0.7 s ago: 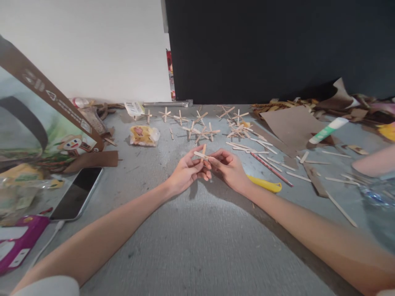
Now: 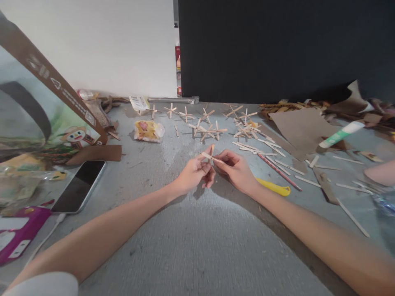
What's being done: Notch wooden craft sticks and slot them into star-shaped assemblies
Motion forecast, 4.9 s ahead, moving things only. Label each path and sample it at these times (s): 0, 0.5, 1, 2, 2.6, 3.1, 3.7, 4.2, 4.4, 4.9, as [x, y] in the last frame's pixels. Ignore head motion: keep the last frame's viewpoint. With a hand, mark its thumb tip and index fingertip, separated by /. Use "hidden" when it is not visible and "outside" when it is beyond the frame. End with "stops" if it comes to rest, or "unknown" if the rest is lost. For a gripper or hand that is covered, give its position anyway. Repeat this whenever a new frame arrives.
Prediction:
left hand: [217, 165]/[219, 150] [217, 163]/[220, 150] [215, 159]/[220, 152] [215, 155]/[212, 159] [215, 157]/[211, 157] [219, 160]/[215, 163] [219, 159]/[214, 162] [214, 156]/[209, 157] stops
right hand: [213, 160]/[216, 164] [212, 161]/[215, 164] [213, 162]/[214, 164] [214, 158]/[215, 163] [216, 158]/[215, 163] [223, 152]/[220, 159] [224, 153]/[220, 155] [216, 157]/[215, 162] [215, 157]/[214, 161] [217, 159]/[210, 159]

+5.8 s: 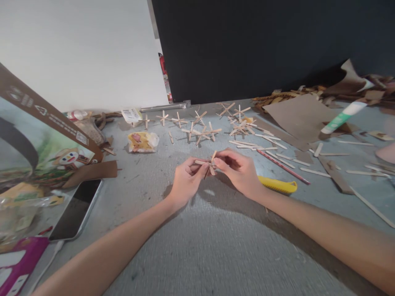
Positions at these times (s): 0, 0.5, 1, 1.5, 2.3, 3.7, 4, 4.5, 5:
wooden craft stick cross assembly: [211, 164] [214, 168] [215, 169] [215, 170] [217, 163] [207, 164] [210, 165] [215, 169] [216, 172]
left hand: [212, 163]/[209, 164] [216, 166]/[211, 169] [217, 166]/[212, 170] [218, 166]/[212, 170] [216, 166]/[209, 162] [222, 178]/[204, 171] [222, 181]/[207, 170] [223, 190]/[209, 173] [223, 196]/[208, 176]
right hand: [214, 160]/[212, 162] [217, 155]/[215, 163] [221, 156]/[219, 166] [221, 157]/[219, 167] [223, 150]/[221, 160] [216, 158]/[211, 161] [214, 158]/[214, 165] [212, 170]/[214, 168] [214, 171]/[217, 174]

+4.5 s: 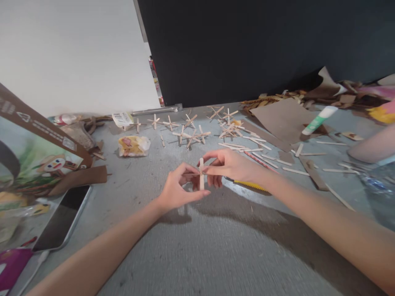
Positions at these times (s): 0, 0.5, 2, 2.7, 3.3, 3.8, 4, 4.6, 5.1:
yellow utility knife: [251, 185] [251, 185] [251, 187] [249, 196] [249, 198] [261, 186] [256, 186] [233, 178] [228, 182]
wooden craft stick cross assembly: [202, 173] [203, 176] [216, 188] [220, 194] [220, 196] [216, 188] [216, 188] [206, 188] [200, 187]
left hand: [210, 193]/[197, 177] [210, 199]/[197, 180] [211, 188]/[210, 199] [213, 193]/[213, 203] [213, 196]/[216, 203] [209, 189]/[214, 194] [209, 190]/[215, 194] [200, 178]/[201, 181] [200, 184]/[199, 188]
right hand: [198, 174]/[201, 171] [201, 175]/[204, 177] [244, 189]/[238, 190] [243, 198]/[233, 197] [238, 198]/[230, 201] [245, 184]/[255, 197] [235, 186]/[239, 191] [213, 179]/[217, 184] [215, 178]/[216, 183]

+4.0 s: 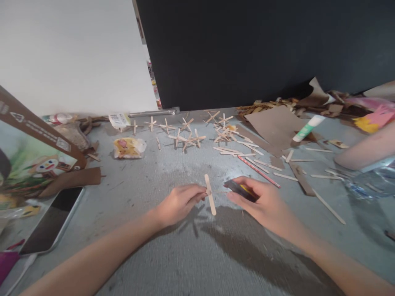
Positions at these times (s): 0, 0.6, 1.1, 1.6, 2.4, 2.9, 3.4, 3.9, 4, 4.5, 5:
yellow utility knife: [246, 192] [224, 184] [220, 187] [207, 200] [216, 197] [213, 203] [210, 203] [209, 202] [208, 202] [206, 200] [205, 200]
wooden craft stick cross assembly: [209, 192] [198, 193] [193, 192] [189, 189] [193, 197] [194, 202] stops
left hand: [202, 194]/[208, 199] [193, 183]/[194, 185] [192, 189]/[192, 192] [186, 187]/[186, 190] [197, 192]/[197, 194] [200, 198]/[203, 197] [200, 197]/[201, 197] stops
right hand: [226, 191]/[230, 195] [205, 184]/[210, 188] [208, 183]/[209, 187] [206, 201]/[196, 188] [213, 197]/[213, 198] [201, 205]/[210, 201] [201, 204]/[211, 199] [201, 204]/[211, 200] [201, 204]/[211, 200] [202, 201]/[210, 199] [202, 200]/[210, 197]

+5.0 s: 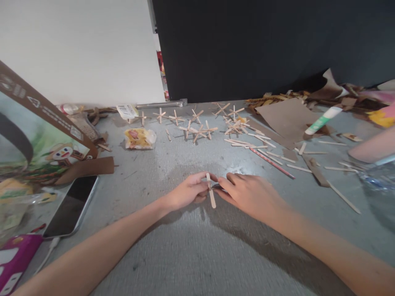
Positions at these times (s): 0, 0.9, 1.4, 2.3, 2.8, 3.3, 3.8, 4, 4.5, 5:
yellow utility knife: [222, 187] [223, 187] [223, 186] [222, 186] [232, 167] [241, 169] stops
wooden craft stick cross assembly: [210, 188] [212, 189] [211, 188] [211, 187] [208, 179] [214, 173] [211, 177] [211, 177] [211, 179] [214, 180]
left hand: [217, 182]/[215, 185] [219, 185]/[217, 185] [219, 183]/[217, 184] [217, 182]/[216, 183] [211, 175]/[213, 170] [208, 173]/[209, 163] [213, 178]/[209, 171] [213, 180]/[208, 165] [214, 182]/[207, 176] [214, 186]/[209, 182]
right hand: [218, 187]/[225, 185] [219, 189]/[224, 183] [219, 186]/[226, 184] [219, 187]/[226, 184] [229, 172]/[220, 164] [218, 177]/[211, 183] [218, 183]/[209, 184] [217, 186]/[207, 185] [219, 186]/[206, 186] [223, 189]/[208, 184]

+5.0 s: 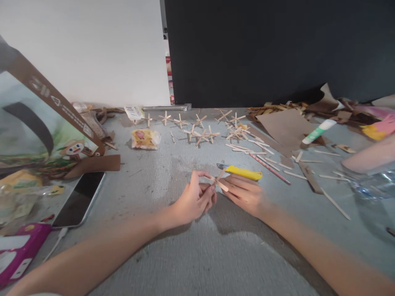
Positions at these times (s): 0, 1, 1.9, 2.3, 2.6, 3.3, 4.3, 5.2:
wooden craft stick cross assembly: [215, 181] [212, 178] [211, 181] [211, 181] [215, 179] [216, 184] [199, 163] [188, 161]
wooden craft stick: hidden hidden hidden hidden [211, 174] [217, 181] [233, 161] [216, 185]
left hand: [216, 186]/[211, 182] [212, 171]/[206, 177] [214, 176]/[209, 185] [213, 175]/[207, 183] [215, 179]/[218, 176] [217, 180]/[210, 185] [197, 163]/[193, 165] [219, 195]/[221, 186]
right hand: [224, 189]/[211, 184] [226, 182]/[214, 181] [214, 187]/[213, 199] [215, 187]/[212, 197] [218, 183]/[213, 192] [221, 185]/[222, 197] [239, 167]/[234, 179] [227, 172]/[231, 173]

